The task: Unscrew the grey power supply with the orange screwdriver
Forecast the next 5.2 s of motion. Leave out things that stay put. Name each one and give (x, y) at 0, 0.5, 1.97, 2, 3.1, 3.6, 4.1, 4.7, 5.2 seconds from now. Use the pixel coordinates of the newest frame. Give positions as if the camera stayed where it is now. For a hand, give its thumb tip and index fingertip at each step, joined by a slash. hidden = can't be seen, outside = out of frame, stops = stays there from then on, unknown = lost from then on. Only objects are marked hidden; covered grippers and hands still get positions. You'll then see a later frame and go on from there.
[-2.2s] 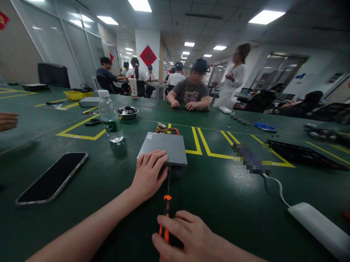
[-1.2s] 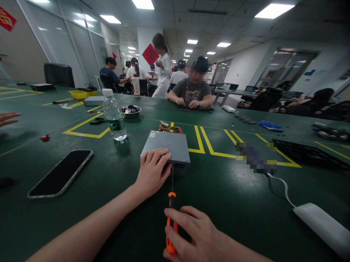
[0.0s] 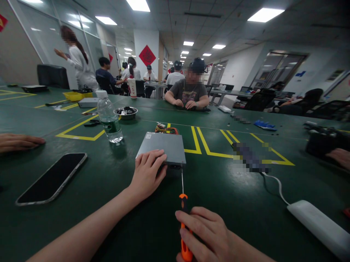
orange and black screwdriver: (184, 207) (182, 208) (181, 209) (181, 209) (179, 209) (176, 211) (173, 208) (169, 209) (174, 207)
left hand: (164, 166)/(168, 157) (160, 168)/(168, 159) (157, 170)/(162, 172) (157, 170)/(163, 169) (167, 177)/(168, 155) (162, 173)/(164, 160) (162, 174)/(164, 161) stops
right hand: (182, 260)/(181, 239) outside/(177, 239) (171, 256)/(173, 235) (171, 256)/(171, 233) (168, 255)/(170, 232) (178, 255)/(173, 244) (171, 256)/(170, 235) (167, 258)/(159, 234) (169, 253)/(166, 236)

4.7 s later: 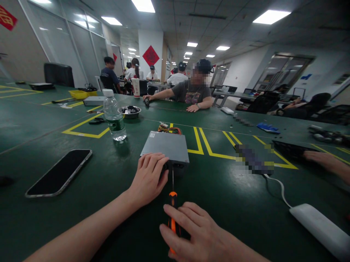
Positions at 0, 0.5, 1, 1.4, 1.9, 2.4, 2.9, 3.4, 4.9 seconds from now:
orange and black screwdriver: (173, 205) (177, 205) (175, 204) (172, 202) (179, 199) (178, 200) (175, 201) (178, 202) (183, 204)
right hand: (170, 251)/(163, 229) (172, 248)/(168, 232) (170, 234)/(164, 215) (167, 230)/(170, 202) (179, 229)/(174, 204) (176, 223)/(169, 205) (173, 225)/(166, 209) (177, 227)/(173, 208) (180, 228)/(181, 206)

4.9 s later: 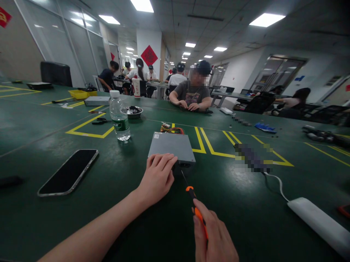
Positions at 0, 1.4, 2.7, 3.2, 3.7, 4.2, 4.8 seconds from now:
orange and black screwdriver: (194, 199) (198, 203) (206, 203) (205, 206) (208, 205) (208, 206) (209, 203)
right hand: (193, 220)/(192, 201) (199, 220)/(200, 204) (205, 224)/(198, 209) (201, 226)/(203, 210) (211, 226)/(209, 208) (208, 230)/(207, 211) (208, 225)/(204, 212)

